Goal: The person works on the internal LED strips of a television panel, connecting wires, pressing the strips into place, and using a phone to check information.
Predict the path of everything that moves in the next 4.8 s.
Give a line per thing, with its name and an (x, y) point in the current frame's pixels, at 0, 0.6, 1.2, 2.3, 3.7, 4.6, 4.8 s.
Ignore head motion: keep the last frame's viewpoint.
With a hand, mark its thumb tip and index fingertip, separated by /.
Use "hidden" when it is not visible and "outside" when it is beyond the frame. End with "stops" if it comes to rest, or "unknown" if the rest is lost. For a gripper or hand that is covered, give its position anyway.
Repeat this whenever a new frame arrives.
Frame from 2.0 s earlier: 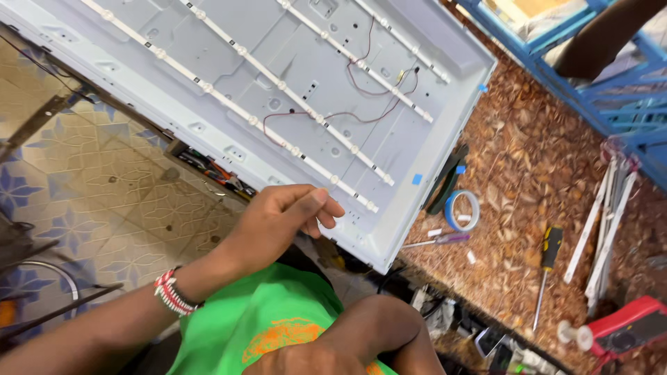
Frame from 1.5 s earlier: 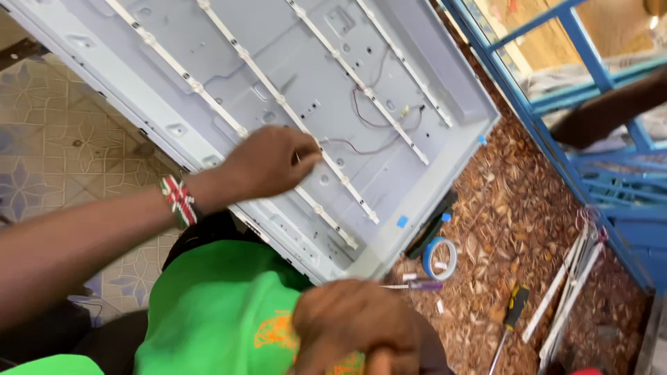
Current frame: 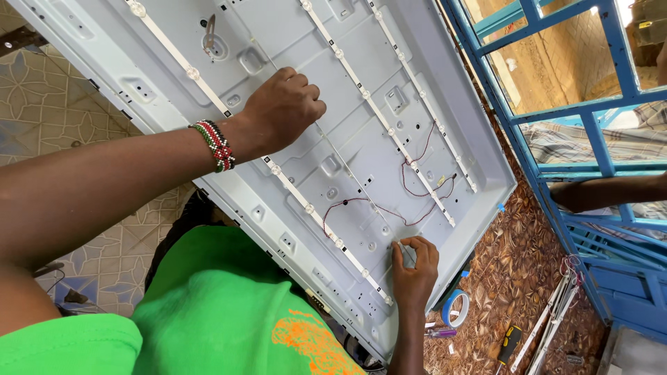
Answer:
white LED backlight strip: (276, 71) (274, 66) (260, 54) (228, 31) outside outside outside
left hand: (287, 112)/(299, 125) (287, 111)/(296, 130) (239, 42)/(228, 49) (268, 103)/(270, 111) outside outside outside
right hand: (397, 251)/(403, 247) (399, 250)/(403, 244) (408, 249)/(411, 242) (312, 189)/(315, 169) outside outside outside

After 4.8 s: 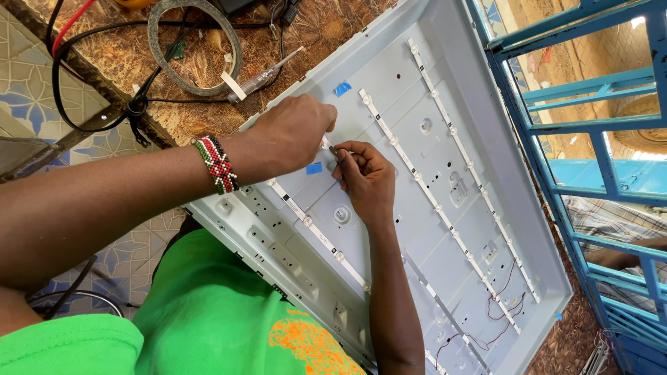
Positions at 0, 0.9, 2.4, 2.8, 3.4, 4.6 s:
black smartphone: hidden hidden hidden outside (389, 256) (373, 218)
left hand: (319, 141)/(324, 137) (311, 97)/(302, 103) (384, 248)/(381, 234) (392, 259)/(388, 252) (379, 191)/(451, 238) (386, 268)/(368, 202)

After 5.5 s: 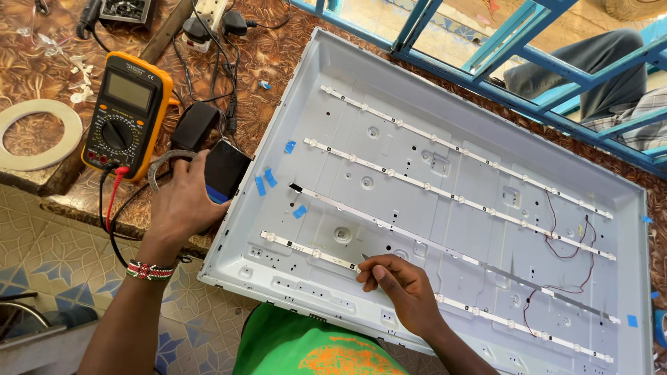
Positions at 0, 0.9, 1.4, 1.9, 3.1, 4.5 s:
black smartphone: (221, 173) (131, 254) hidden hidden hidden hidden
small razor blade: (365, 257) (368, 253) (381, 252) hidden hidden (394, 224)
left hand: (242, 205)/(204, 157) (81, 264)/(136, 232) unknown
right hand: (379, 273)/(361, 273) (383, 266)/(366, 269) (395, 267)/(376, 270) (399, 273)/(381, 274) (423, 264)/(409, 264) (401, 229)/(397, 229)

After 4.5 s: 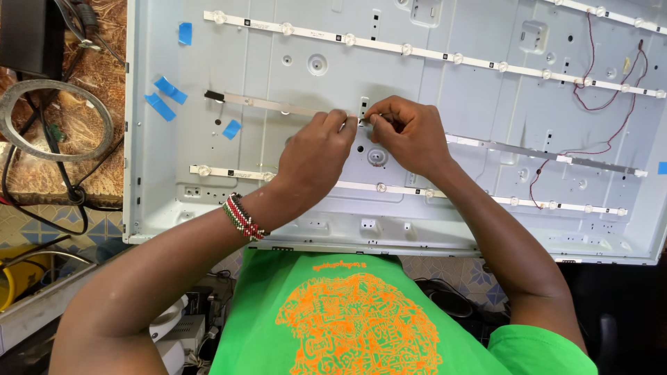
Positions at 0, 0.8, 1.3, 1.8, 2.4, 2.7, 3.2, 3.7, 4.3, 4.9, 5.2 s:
small razor blade: (364, 119) (363, 119) (364, 119) (364, 120) (363, 121) (363, 120) (363, 121) (371, 118) (498, 154) (486, 150) (486, 151)
left hand: (344, 146)/(351, 129) (343, 140)/(346, 130) (344, 140)/(347, 130) (344, 139)/(347, 130) (343, 139)/(348, 128) (346, 137)/(345, 127) (197, 95)/(197, 93) (107, 77)/(98, 86) (426, 167)/(430, 152) (462, 158)/(469, 149) (466, 156)/(472, 149)
right hand: (374, 124)/(369, 125) (375, 121)/(368, 124) (376, 121)/(368, 123) (376, 122)/(367, 123) (372, 122)/(364, 125) (371, 121)/(365, 124) (372, 123)/(366, 125) (385, 121)/(377, 125) (502, 150)/(501, 147) (494, 156)/(487, 153) (493, 156)/(486, 154)

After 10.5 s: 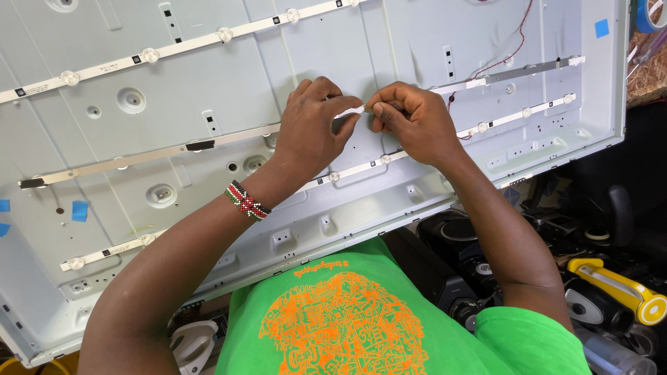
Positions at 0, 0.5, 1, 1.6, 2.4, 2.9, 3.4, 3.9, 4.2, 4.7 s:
white LED backlight strip: (345, 112) (345, 111) (342, 112) (295, 122) (295, 122) (295, 122) (287, 126) stops
small razor blade: (370, 109) (369, 111) (367, 111) (400, 121) (428, 135) (507, 72) (499, 77) stops
left hand: (354, 120)/(358, 110) (356, 120)/(358, 108) (359, 114)/(357, 112) (282, 219)/(277, 218) outside unknown
right hand: (378, 112)/(369, 113) (376, 112)/(369, 113) (374, 113)/(368, 113) (412, 123)/(401, 119) (443, 135)/(436, 132) (519, 79)/(518, 71) (507, 80)/(502, 77) stops

